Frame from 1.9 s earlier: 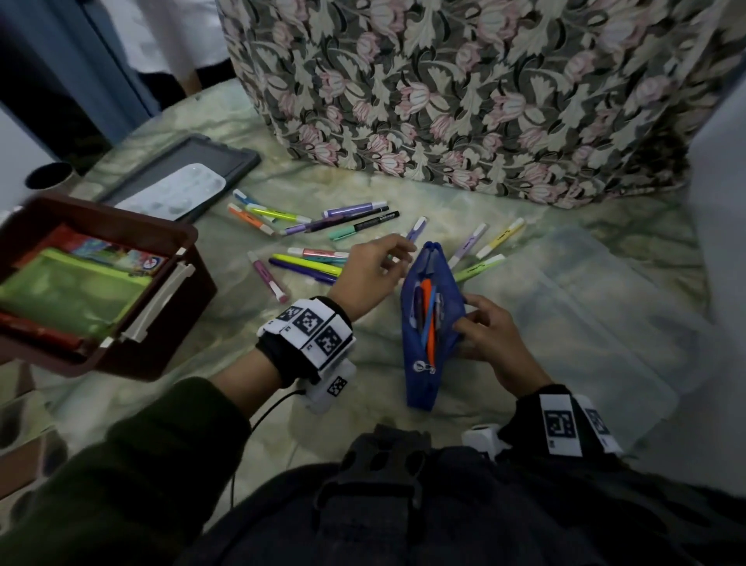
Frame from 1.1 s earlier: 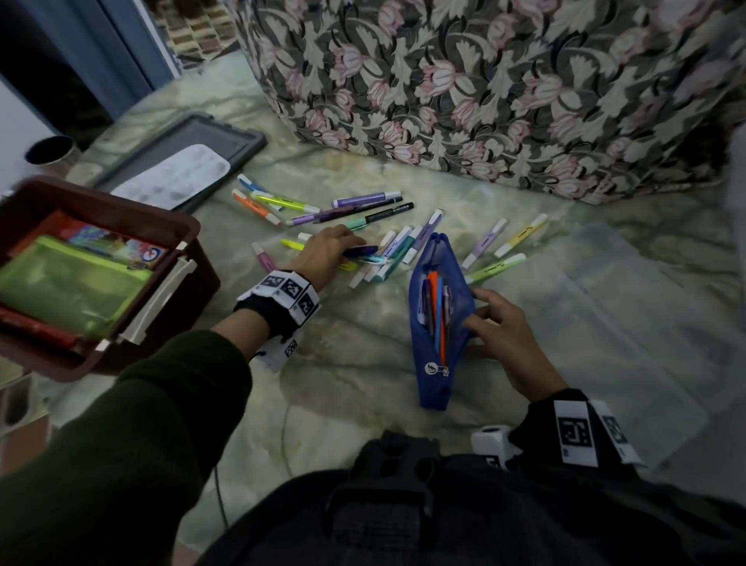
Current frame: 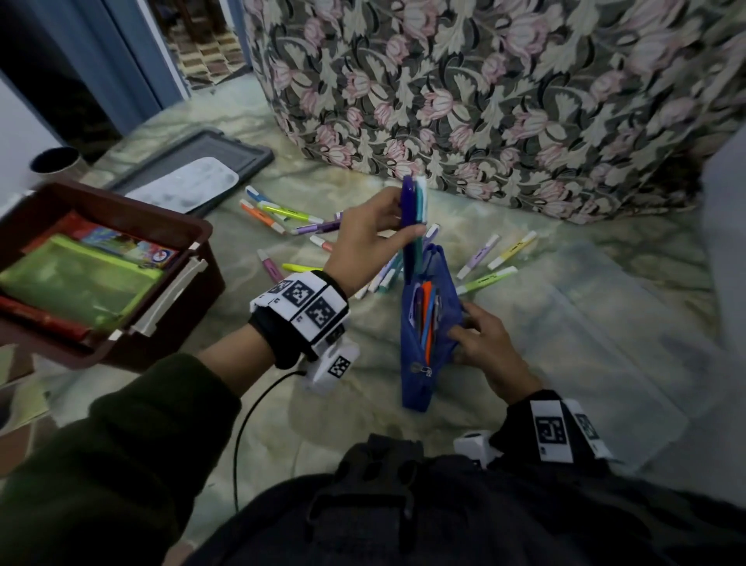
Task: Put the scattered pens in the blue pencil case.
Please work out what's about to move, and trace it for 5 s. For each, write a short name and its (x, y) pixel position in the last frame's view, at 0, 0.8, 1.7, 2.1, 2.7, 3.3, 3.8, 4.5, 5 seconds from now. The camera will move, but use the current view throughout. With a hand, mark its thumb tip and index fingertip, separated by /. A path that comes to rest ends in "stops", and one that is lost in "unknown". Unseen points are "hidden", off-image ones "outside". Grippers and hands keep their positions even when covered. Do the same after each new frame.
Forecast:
blue mesh pencil case: (427, 324) (423, 328) (425, 308) (427, 306) (427, 306) (419, 311) (420, 319) (411, 329) (403, 343)
bunch of dark blue and teal pens: (413, 228) (421, 299) hidden hidden hidden hidden hidden hidden hidden
bunch of black and purple pens: (321, 228) (321, 228) (369, 218) (373, 224) (340, 212) (376, 205) (405, 270) (375, 308) (377, 322)
left hand: (423, 226)/(415, 205) (414, 253)/(419, 250) (355, 224)/(365, 212) (358, 225)/(362, 217) (319, 219)/(333, 207) (369, 229)/(372, 215) (415, 270)/(401, 238) (394, 275)/(403, 255) (402, 273)/(404, 251)
right hand: (445, 327)/(440, 302) (446, 327)/(440, 298) (445, 309)/(445, 276) (445, 307)/(447, 274) (445, 309)/(447, 276) (443, 310)/(441, 280) (435, 320)/(438, 290) (432, 331)/(436, 301) (424, 348)/(428, 319)

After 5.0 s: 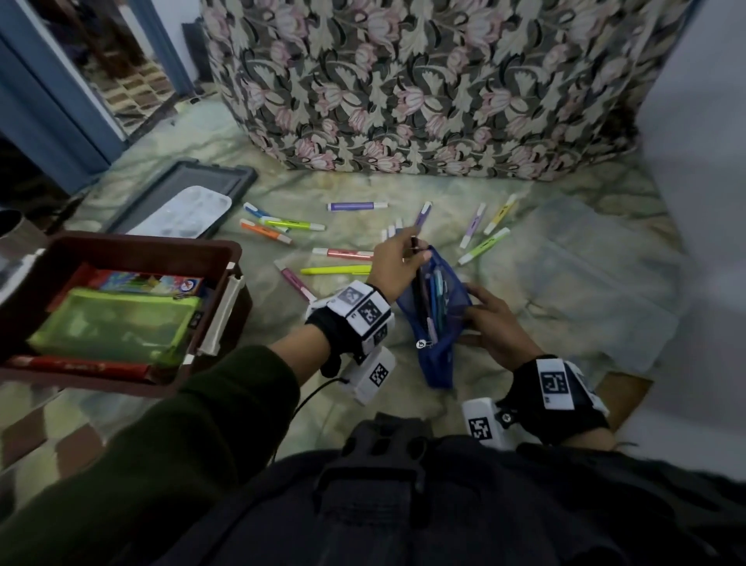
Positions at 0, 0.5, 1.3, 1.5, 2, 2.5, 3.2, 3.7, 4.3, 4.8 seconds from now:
blue mesh pencil case: (435, 313) (439, 318) (418, 353) (412, 349) (409, 367) (400, 361) (424, 337) (400, 281) (379, 314) (362, 345)
neon yellow highlighter pen: (336, 270) (347, 271) (416, 339) (410, 336) (400, 347) hidden hidden hidden hidden hidden
left hand: (425, 250)/(419, 231) (335, 284)/(338, 265) (390, 313)/(401, 301) (374, 296)/(391, 291) (411, 324)/(411, 314) (427, 358)/(432, 347) (310, 330)/(318, 325) (411, 318)/(401, 279) (383, 307)/(387, 294) (357, 353)/(361, 333)
right hand: (456, 312)/(451, 287) (461, 318)/(455, 300) (448, 328)/(434, 314) (444, 333)/(446, 316) (437, 380)/(449, 367) (423, 368)/(439, 356) (460, 310)/(475, 300) (383, 212)/(395, 178) (399, 297)/(392, 302) (363, 342)/(365, 342)

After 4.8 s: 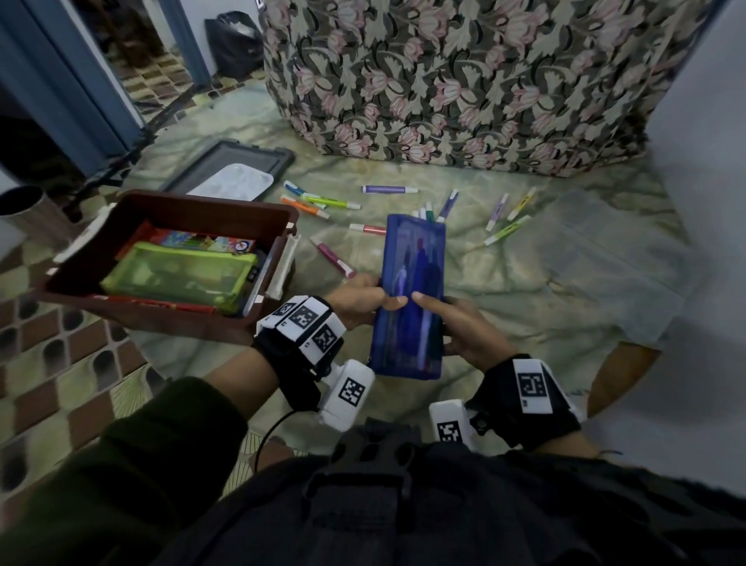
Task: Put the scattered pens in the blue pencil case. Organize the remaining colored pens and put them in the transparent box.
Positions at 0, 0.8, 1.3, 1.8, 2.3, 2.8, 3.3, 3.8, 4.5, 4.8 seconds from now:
blue mesh pencil case: (411, 295) (407, 277) (466, 233) (465, 199) (367, 264) (367, 267) (364, 278) stops
brown plastic storage box: (177, 266) (181, 262) (309, 287) (372, 302) stops
white paint palette: (231, 184) (231, 184) (231, 184) (231, 184) (231, 184) (231, 184) (231, 184) (231, 184) (217, 193) (224, 194)
left hand: (406, 302)/(406, 290) (291, 260)/(283, 262) (422, 274)/(423, 274) (418, 247)/(417, 222) (321, 248)/(338, 236) (316, 250)/(337, 228) (308, 247)/(324, 239) (214, 148)/(226, 141) (197, 190)/(192, 187) (203, 196)/(189, 197)
right hand: (411, 295)/(409, 297) (407, 278)/(407, 265) (469, 226)/(465, 208) (488, 180)/(494, 165) (423, 257)/(427, 245) (410, 257)/(424, 234) (395, 258)/(400, 258) (275, 154)/(276, 152) (236, 196)/(255, 189) (242, 191)/(270, 185)

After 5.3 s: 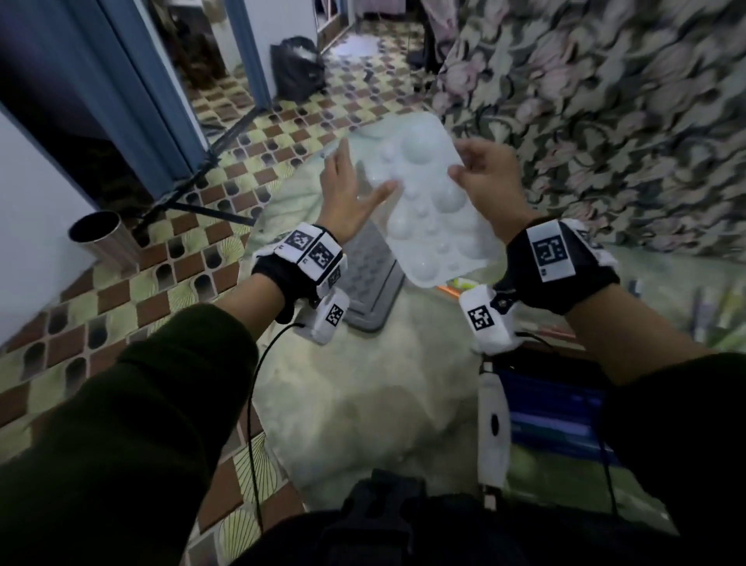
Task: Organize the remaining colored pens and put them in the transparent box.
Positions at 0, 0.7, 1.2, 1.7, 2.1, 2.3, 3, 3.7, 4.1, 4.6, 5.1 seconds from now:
white paint palette: (425, 198) (699, 386) (610, 455) (602, 454) (595, 465) stops
gray plastic lid: (371, 274) (371, 274) (371, 274) (371, 274) (371, 274) (371, 274) (353, 262) (423, 174) (606, 173) outside (743, 447)
left hand: (392, 181)/(342, 143) (600, 338)/(572, 277) (537, 429)/(519, 367) (531, 421)/(525, 366) (469, 331)/(459, 300) (386, 266)/(381, 249) (309, 273)/(291, 264) (362, 166)/(308, 121) (468, 138)/(453, 100) (606, 301)/(572, 269) (531, 464)/(496, 383)
right hand: (451, 166)/(442, 144) outside (690, 463)/(660, 383) (682, 457)/(655, 383) (558, 340)/(541, 305) (451, 269)/(446, 245) (376, 278)/(413, 263) (457, 154)/(446, 109) outside outside outside

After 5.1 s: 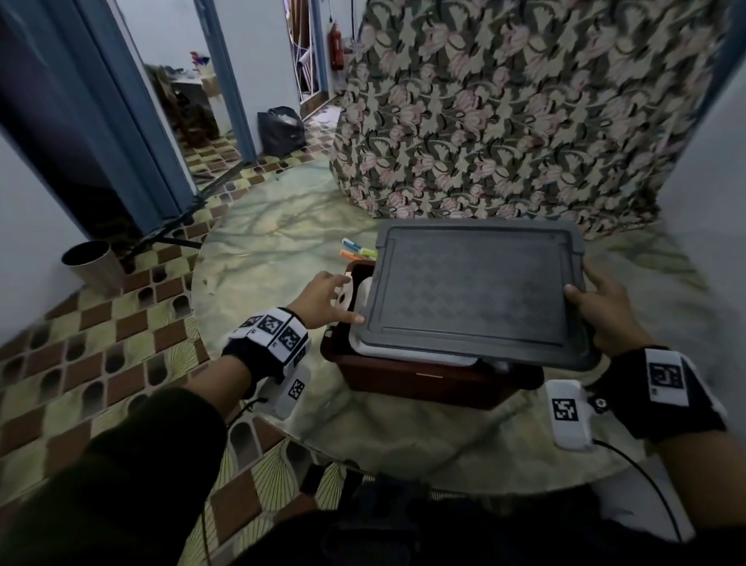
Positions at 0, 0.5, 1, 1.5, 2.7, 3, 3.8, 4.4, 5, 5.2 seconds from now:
brown plastic storage box: (425, 368) (425, 368) (425, 368) (421, 373) (297, 362) (277, 359) (267, 341) stops
gray plastic lid: (472, 292) (440, 313) (430, 318) (428, 318) (297, 308) (271, 300) (258, 290) stops
left hand: (359, 319)/(347, 280) (331, 306)/(341, 290) (345, 306)/(337, 286) (344, 289)/(342, 283) (213, 283)/(213, 274) (186, 273)/(188, 264) (269, 297)/(273, 281) (534, 413)/(540, 391) (586, 344)/(588, 322) (584, 308)/(568, 281)
right hand: (563, 283)/(581, 257) (522, 304)/(527, 279) (514, 327)/(528, 318) (522, 315)/(528, 319) (350, 307)/(380, 278) (319, 300)/(351, 275) (347, 305)/(359, 278) (588, 447)/(597, 416) (678, 404)/(695, 381) (659, 368)/(683, 341)

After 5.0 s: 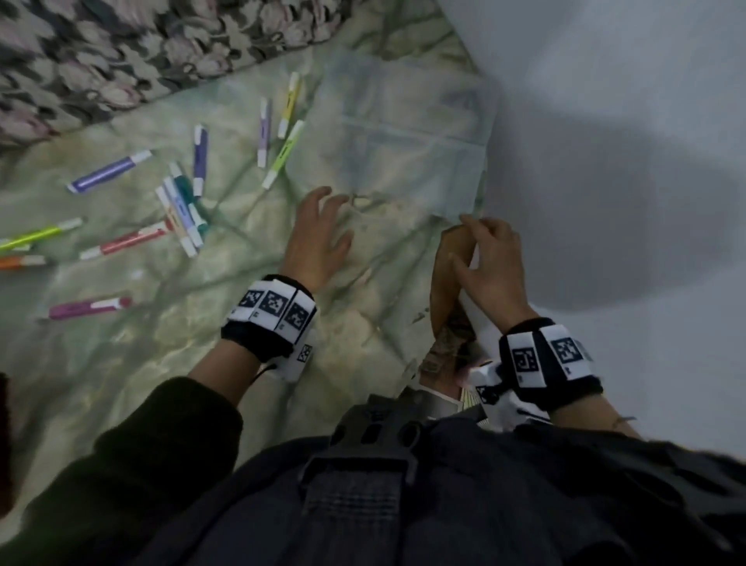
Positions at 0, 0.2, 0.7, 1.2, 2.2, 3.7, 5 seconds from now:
transparent hinged plastic box: (402, 134) (402, 134) (406, 139) (385, 94) (310, 176) (246, 328) (246, 328)
magenta marker with white cap: (86, 308) (86, 308) (86, 308) (86, 308) (86, 308) (76, 289) (103, 320)
teal marker with white cap: (188, 197) (188, 197) (188, 197) (188, 197) (188, 197) (188, 197) (152, 252)
left hand: (347, 233)/(342, 198) (336, 174)/(305, 140) (328, 157)/(300, 138) (268, 149)/(276, 154) (160, 193)/(178, 202) (68, 311)/(44, 297) (73, 290)/(90, 276)
right hand: (453, 255)/(463, 216) (429, 215)/(446, 166) (376, 223)/(381, 201) (390, 97)/(397, 92) (446, 79)/(432, 101) (239, 233)/(235, 208) (129, 208)/(126, 198)

